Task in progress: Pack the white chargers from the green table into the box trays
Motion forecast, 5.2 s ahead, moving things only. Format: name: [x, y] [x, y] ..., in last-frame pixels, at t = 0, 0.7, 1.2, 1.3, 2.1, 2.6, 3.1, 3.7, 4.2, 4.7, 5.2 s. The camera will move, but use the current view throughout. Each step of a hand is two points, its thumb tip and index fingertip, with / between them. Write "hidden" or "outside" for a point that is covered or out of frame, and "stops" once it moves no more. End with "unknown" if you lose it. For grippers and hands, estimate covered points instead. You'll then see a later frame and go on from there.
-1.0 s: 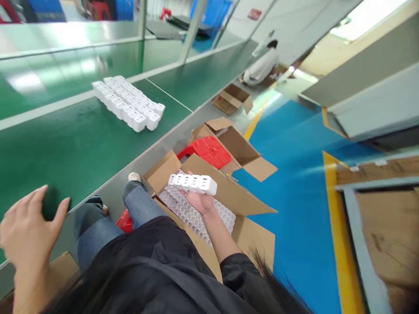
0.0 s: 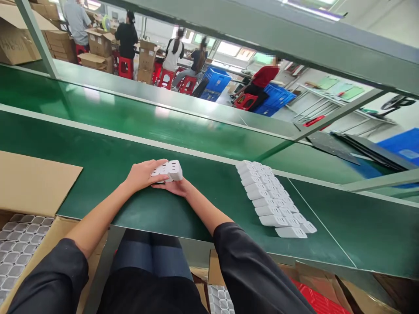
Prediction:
white charger shell: [159, 172] [167, 174] [169, 175] [170, 175] [171, 178] [174, 177] stops
white charger shell: [166, 171] [175, 173] [176, 175] [178, 175] [179, 179] stops
white charger shell: [175, 170] [190, 162] [192, 172] [190, 174] [190, 177] [190, 177] [191, 174] [191, 174] [191, 174] [190, 175] [188, 178]
left hand: [167, 176]/[166, 161] [175, 180]/[174, 168] [177, 181]/[176, 169] [178, 181]/[176, 170] [177, 185]/[176, 173] [172, 156]/[171, 160] [172, 157]/[175, 163] [171, 161]/[176, 161] [170, 166]/[176, 163] [162, 166]/[170, 167] [162, 172]/[169, 175]
right hand: [173, 173]/[157, 167] [192, 172]/[188, 153] [192, 181]/[186, 167] [191, 183]/[186, 170] [192, 187]/[182, 172] [192, 175]/[182, 169] [189, 168]/[181, 168] [190, 168]/[181, 169] [188, 169]/[180, 169] [184, 173]/[176, 170] [183, 178]/[174, 175]

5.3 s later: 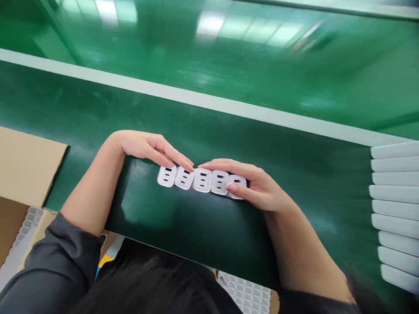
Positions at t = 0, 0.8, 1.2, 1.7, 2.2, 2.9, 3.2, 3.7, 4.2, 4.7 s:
white charger shell: [237, 187] [237, 187] [237, 187] [241, 187] [245, 187] [245, 189] [246, 189] [248, 188] [245, 191] [246, 191]
left hand: [175, 174]/[192, 173] [173, 176]/[193, 170] [174, 178]/[194, 168] [174, 175]/[195, 165] stops
right hand: [222, 185]/[203, 170] [219, 185]/[203, 170] [220, 184]/[203, 170] [227, 182]/[204, 169] [231, 177]/[209, 167] [231, 172]/[214, 164] [231, 173]/[216, 166] [253, 202]/[226, 167] [241, 206]/[219, 167] [240, 207]/[218, 167]

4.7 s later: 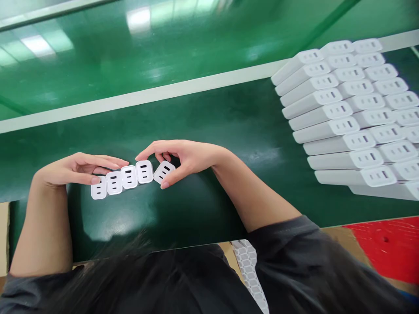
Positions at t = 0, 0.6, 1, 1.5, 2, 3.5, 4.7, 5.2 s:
white charger shell: [99, 188] [94, 174] [115, 147] [118, 154] [118, 154] [121, 153] [130, 152] [131, 151]
white charger shell: [145, 172] [145, 172] [145, 172] [145, 172] [145, 172] [161, 167] [158, 168] [158, 168]
white charger shell: [164, 173] [153, 140] [145, 139] [142, 145] [141, 147] [140, 147] [148, 137] [149, 133]
left hand: [99, 183]/[119, 170] [101, 166]/[113, 156] [118, 136]/[124, 135] [123, 144]/[130, 139] [123, 145]/[128, 142] [125, 148]/[129, 143] [124, 154]/[137, 142] [124, 156]/[137, 142]
right hand: [162, 189]/[137, 163] [155, 136]/[147, 129] [147, 148]/[137, 131] [146, 156]/[135, 133] [144, 158]/[133, 137] [155, 166]/[137, 134] [151, 145]/[139, 128] [148, 150]/[137, 148]

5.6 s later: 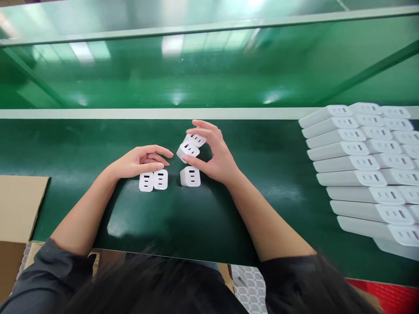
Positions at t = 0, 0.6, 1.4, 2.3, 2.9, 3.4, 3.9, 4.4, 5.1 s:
white charger shell: [188, 152] [201, 147] outside outside outside outside hidden hidden hidden
white charger shell: [146, 181] [146, 181] [146, 181] [146, 181] [147, 211] [149, 254] [78, 309] [31, 276] hidden
white charger shell: [160, 180] [160, 180] [160, 180] [160, 180] [157, 203] [153, 237] [65, 296] [14, 274] hidden
white charger shell: [191, 176] [191, 176] [191, 176] [191, 176] [186, 178] [154, 232] [34, 304] outside hidden
white charger shell: [195, 140] [204, 133] hidden hidden hidden hidden hidden hidden hidden
left hand: [165, 167]/[172, 157] [162, 167]/[169, 154] [160, 164]/[164, 148] [167, 186]/[171, 157] [197, 187]/[194, 165] [122, 205]/[173, 178] [21, 283]/[69, 245] outside outside
right hand: [183, 158]/[184, 135] [190, 149]/[194, 118] [391, 248]/outside [378, 248]/outside [321, 237]/[354, 228] unknown

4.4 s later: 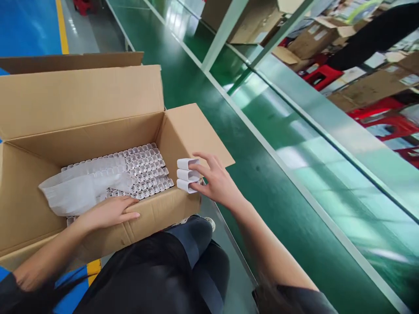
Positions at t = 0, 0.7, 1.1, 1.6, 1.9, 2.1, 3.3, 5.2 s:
translucent white foam sheet: [85, 185] [85, 185] [85, 185] [85, 185] [85, 185] [85, 185] [85, 185] [109, 183]
left hand: [140, 214]/[139, 204] [139, 213]/[139, 202] [138, 212]/[139, 201] [138, 212]/[139, 201] [137, 213]/[139, 201] [138, 213]/[139, 201] [138, 213]/[139, 201] [54, 180]/[60, 179]
right hand: [192, 180]/[187, 170] [168, 177]/[161, 181] [162, 181]/[161, 182] [163, 184]/[161, 181] [160, 178]/[158, 174] [159, 177]/[158, 173] unknown

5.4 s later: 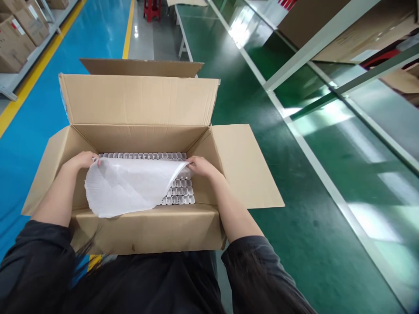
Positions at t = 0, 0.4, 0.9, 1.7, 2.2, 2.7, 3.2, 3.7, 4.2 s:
translucent white foam sheet: [133, 184] [135, 174] [138, 175] [135, 173] [149, 173] [150, 168] stops
left hand: [94, 164]/[99, 165] [92, 154]/[99, 150] [109, 153]/[103, 157] [96, 154]/[96, 147] [122, 189]/[120, 185] [121, 188]/[121, 185] [121, 190]/[120, 186] [115, 165]/[112, 164] [116, 156]/[114, 159]
right hand: [189, 165]/[184, 164] [183, 158]/[177, 154] [181, 177]/[176, 176] [178, 184]/[177, 184] [176, 186]/[178, 184] [179, 184]/[180, 181] stops

